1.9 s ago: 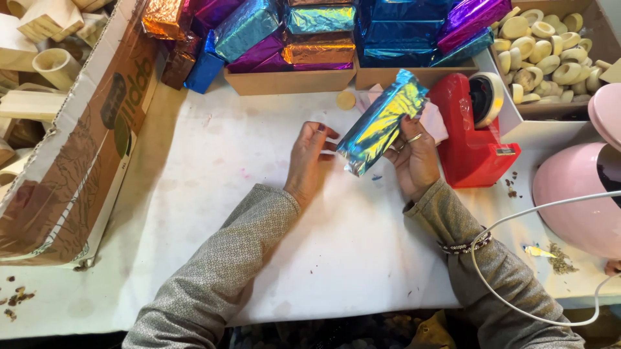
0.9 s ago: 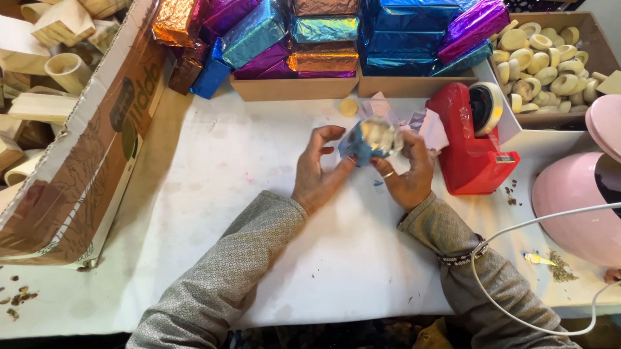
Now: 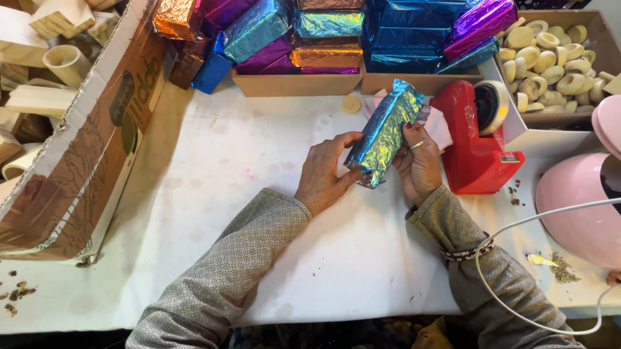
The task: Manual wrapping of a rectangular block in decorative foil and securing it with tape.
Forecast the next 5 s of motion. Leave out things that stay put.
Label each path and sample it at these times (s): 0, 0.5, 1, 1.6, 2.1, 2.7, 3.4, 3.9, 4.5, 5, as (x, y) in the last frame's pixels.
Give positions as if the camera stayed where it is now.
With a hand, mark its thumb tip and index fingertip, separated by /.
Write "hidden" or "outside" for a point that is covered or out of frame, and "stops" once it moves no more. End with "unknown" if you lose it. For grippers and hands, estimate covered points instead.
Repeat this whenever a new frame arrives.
block wrapped in light blue foil: (386, 133) (371, 146) (360, 155) (358, 158) (358, 160) (356, 165) (358, 156) (362, 151) stops
left hand: (363, 173)/(359, 136) (355, 164)/(348, 133) (359, 164)/(354, 149) (365, 164)/(353, 135) (362, 163)/(363, 150) (355, 159)/(360, 146) (362, 171)/(358, 153) (359, 165)/(361, 152) stops
right hand: (411, 126)/(402, 123) (375, 159)/(399, 127) (370, 168)/(384, 147) (381, 163)/(387, 129) (376, 161)/(376, 152) (369, 171)/(370, 149) (373, 163)/(368, 152) (370, 158)/(371, 150) (372, 157)/(373, 150) (414, 153)/(413, 144)

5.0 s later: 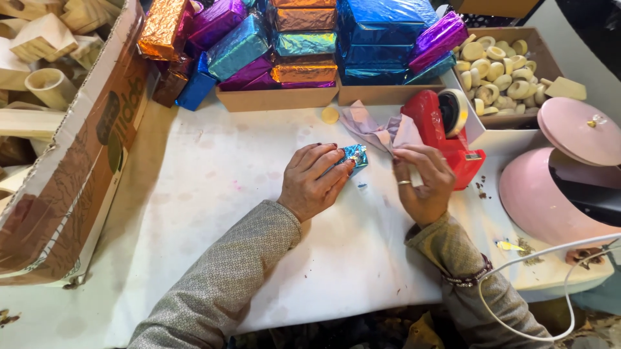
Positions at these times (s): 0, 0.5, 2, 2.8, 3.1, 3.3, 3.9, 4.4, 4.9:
right hand: (399, 159)/(399, 150) (365, 167)/(361, 154) (361, 168)/(362, 155) (486, 141)/(490, 139) (475, 148)/(474, 153) (477, 145)/(474, 147) (489, 145)/(491, 136) (487, 159)/(490, 160) (507, 151)/(491, 164)

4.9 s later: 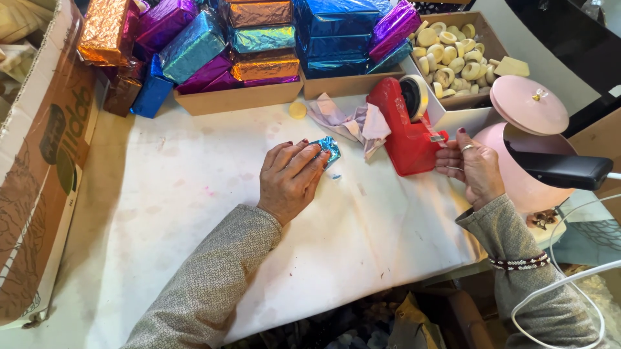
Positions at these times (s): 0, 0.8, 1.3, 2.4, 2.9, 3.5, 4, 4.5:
strip of clear tape: (434, 135) (436, 137) (438, 152) (338, 151) (332, 148) (332, 150) hidden hidden
right hand: (461, 133)/(448, 146) (443, 144)/(441, 152) (439, 155)/(439, 163) (345, 155)/(341, 155) (342, 144)/(338, 154) (336, 149)/(344, 159) (339, 152)/(351, 171) (339, 155)/(341, 170)

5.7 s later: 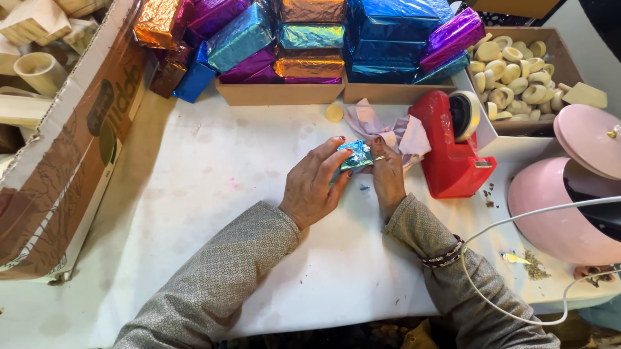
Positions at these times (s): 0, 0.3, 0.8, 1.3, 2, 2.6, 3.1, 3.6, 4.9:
strip of clear tape: hidden hidden hidden hidden hidden (480, 135) (477, 150) (482, 165) (476, 176)
left hand: (347, 174)/(346, 150) (344, 170)/(339, 138) (339, 164)/(336, 140) (343, 164)/(337, 146) (339, 166)/(335, 152) (340, 166)/(335, 154) (341, 166)/(337, 152) (341, 166)/(337, 152) (347, 176)/(343, 160)
right hand: (378, 140)/(358, 146) (371, 151)/(369, 133) (346, 169)/(358, 130) (374, 156)/(381, 138) (483, 159)/(488, 155) (489, 143)/(486, 145) (494, 157)/(501, 151) (490, 175)/(493, 174) (477, 180)/(475, 187)

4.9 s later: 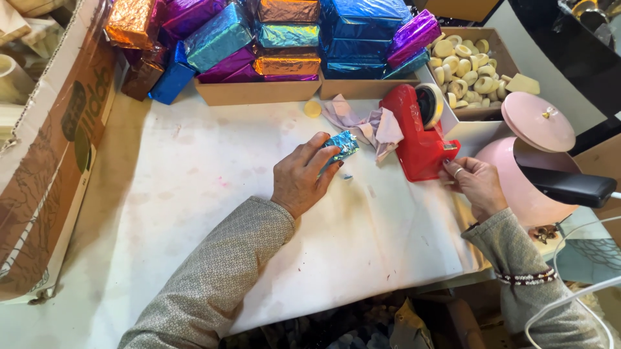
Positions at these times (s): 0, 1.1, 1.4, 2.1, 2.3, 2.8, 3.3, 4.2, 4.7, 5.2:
block wrapped in light blue foil: (339, 150) (343, 157) (347, 155) (327, 142) (325, 143) (328, 144) (324, 145) (340, 144) stops
strip of clear tape: (447, 158) (356, 165) (352, 162) hidden hidden hidden hidden hidden hidden hidden
left hand: (337, 164)/(333, 148) (348, 177)/(350, 166) (345, 176)/(344, 162) (331, 150)/(323, 135) (326, 144)/(315, 128) (330, 147)/(321, 130) (296, 126)/(296, 126) (339, 157)/(329, 128) stops
right hand: (449, 162)/(447, 169) (363, 164)/(361, 173) (361, 163)/(361, 177) (344, 144)/(340, 143) (342, 142)/(336, 143) (354, 137)/(340, 135) (334, 163)/(348, 124) (347, 154)/(374, 119) (344, 158)/(350, 137) (347, 157)/(348, 133)

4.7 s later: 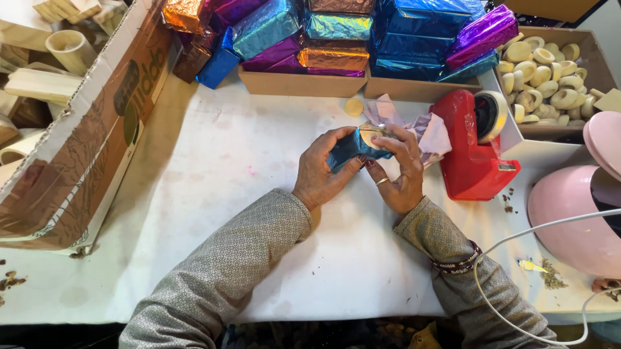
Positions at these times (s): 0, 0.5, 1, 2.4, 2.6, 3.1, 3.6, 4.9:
block wrapped in light blue foil: (359, 148) (362, 150) (356, 157) (352, 161) (357, 160) (361, 158) (360, 157) (357, 167)
left hand: (361, 161)/(353, 130) (362, 159)/(354, 133) (345, 151)/(346, 132) (355, 148)/(341, 130) (361, 159)/(351, 136) (356, 162)/(340, 129) (359, 157)/(354, 149) (358, 157)/(362, 150)
right hand: (368, 163)/(375, 141) (371, 162)/(377, 136) (355, 173)/(367, 138) (369, 166)/(377, 134) (375, 164)/(384, 140) (379, 160)/(385, 142) stops

